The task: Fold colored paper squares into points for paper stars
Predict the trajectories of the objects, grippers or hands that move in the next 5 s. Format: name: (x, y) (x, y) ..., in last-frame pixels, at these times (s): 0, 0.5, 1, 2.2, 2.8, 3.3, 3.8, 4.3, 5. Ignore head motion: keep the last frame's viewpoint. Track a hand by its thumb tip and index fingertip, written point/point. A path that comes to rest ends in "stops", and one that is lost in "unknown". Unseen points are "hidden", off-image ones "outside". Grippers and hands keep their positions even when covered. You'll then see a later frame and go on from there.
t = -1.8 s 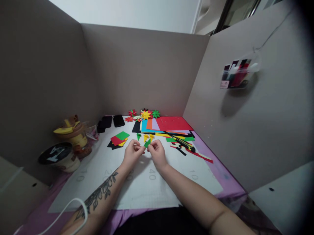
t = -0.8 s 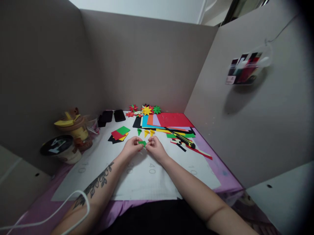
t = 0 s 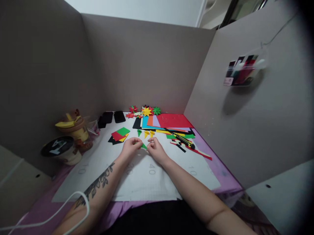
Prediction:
green folded paper point: (144, 147) (145, 146) (139, 141) (147, 147) (146, 144) (145, 147) stops
left hand: (142, 143)/(141, 143) (145, 145)/(144, 147) (138, 138)/(137, 142) (143, 145)/(144, 148) (143, 143)/(145, 143) (144, 145)/(145, 145) (146, 146)/(145, 148) stops
right hand: (148, 147)/(149, 142) (146, 147)/(147, 150) (149, 147)/(149, 149) (150, 140)/(149, 144) (147, 143)/(147, 144) (147, 145)/(146, 146) stops

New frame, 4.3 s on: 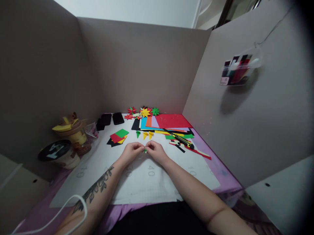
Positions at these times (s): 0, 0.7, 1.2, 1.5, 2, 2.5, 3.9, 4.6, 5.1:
green folded paper point: (145, 151) (145, 150) (144, 148) (145, 149) (143, 149) (143, 149) (157, 132) stops
left hand: (144, 148)/(144, 149) (144, 146)/(143, 149) (146, 152)/(145, 144) (144, 145)/(142, 149) (142, 146)/(142, 149) (142, 146)/(141, 149) (123, 139)/(126, 134) (109, 138)/(112, 133) (119, 141)/(119, 139)
right hand: (147, 148)/(146, 149) (146, 147)/(146, 149) (148, 146)/(148, 149) (147, 147)/(147, 150) (146, 147)/(147, 149) (145, 149)/(148, 151) (160, 131)/(161, 133) (147, 142)/(146, 139) (141, 156)/(138, 157)

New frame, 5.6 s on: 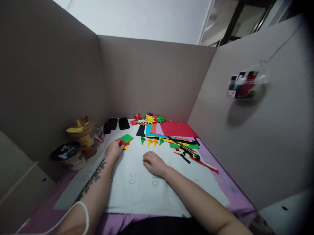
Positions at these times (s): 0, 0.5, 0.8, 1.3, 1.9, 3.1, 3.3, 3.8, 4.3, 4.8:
red paper square: (123, 143) (125, 143) (126, 141) (148, 150) (145, 153) (149, 149) stops
left hand: (124, 145)/(122, 143) (121, 142)/(121, 142) (123, 140)/(123, 141) (143, 148)/(141, 150) (143, 148)/(141, 149) (144, 148)/(143, 146) (147, 153)/(145, 152) (147, 151)/(144, 153) (147, 151)/(144, 154) (147, 151)/(141, 155)
right hand: (145, 163)/(143, 163) (145, 163)/(143, 164) (146, 163)/(144, 164) (152, 150)/(153, 146) (155, 152)/(153, 147) (155, 149)/(156, 152) (155, 149)/(157, 152) (154, 149)/(156, 152) (154, 149)/(156, 152) (154, 149)/(158, 150)

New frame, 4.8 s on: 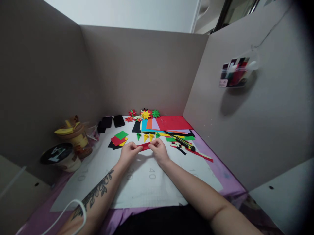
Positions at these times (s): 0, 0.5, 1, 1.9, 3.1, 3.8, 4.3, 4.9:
red paper square: (145, 146) (146, 147) (147, 143) (143, 157) (139, 145) (143, 147) (148, 144) (142, 153)
left hand: (142, 147)/(137, 151) (143, 149)/(142, 150) (144, 148)/(144, 151) (146, 148)/(144, 150) (143, 150)/(142, 141) (144, 149)/(138, 137) unknown
right hand: (150, 144)/(154, 145) (151, 145)/(155, 143) (145, 148)/(148, 150) (145, 151)/(147, 155) (145, 148)/(146, 146) (148, 147)/(149, 143) (152, 143)/(153, 141) (147, 151)/(143, 149)

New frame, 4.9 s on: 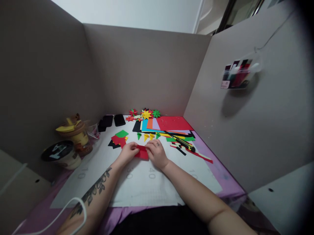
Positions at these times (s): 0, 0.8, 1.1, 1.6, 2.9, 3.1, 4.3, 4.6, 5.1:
left hand: (140, 150)/(139, 149) (141, 157)/(145, 158) (139, 159)/(145, 159) (140, 160)/(145, 160) (141, 160)/(144, 162) unknown
right hand: (147, 150)/(144, 149) (149, 156)/(146, 159) (149, 154)/(148, 155) (148, 152)/(148, 153) (152, 150)/(149, 149) (150, 155)/(145, 156) (149, 158)/(144, 158) stops

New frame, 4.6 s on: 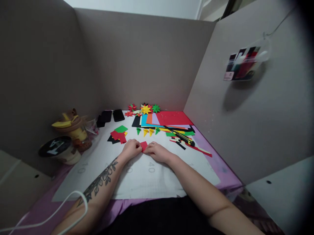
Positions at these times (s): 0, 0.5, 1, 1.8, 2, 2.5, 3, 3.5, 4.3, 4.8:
red paper square: (144, 146) (144, 146) (142, 146) (143, 145) (147, 145) (147, 142) (148, 138) stops
left hand: (140, 147)/(140, 150) (140, 147)/(140, 150) (137, 148)/(140, 148) (135, 143)/(139, 142) (139, 141)/(141, 141) (142, 143)/(143, 142) (143, 144)/(143, 141) (143, 141)/(142, 141) (143, 142)/(140, 141) (144, 143)/(143, 144)
right hand: (148, 153)/(142, 154) (148, 153)/(142, 155) (145, 154)/(138, 152) (150, 147)/(146, 147) (150, 143)/(149, 142) (153, 142)/(149, 139) (150, 141)/(149, 140) (150, 140)/(153, 140) stops

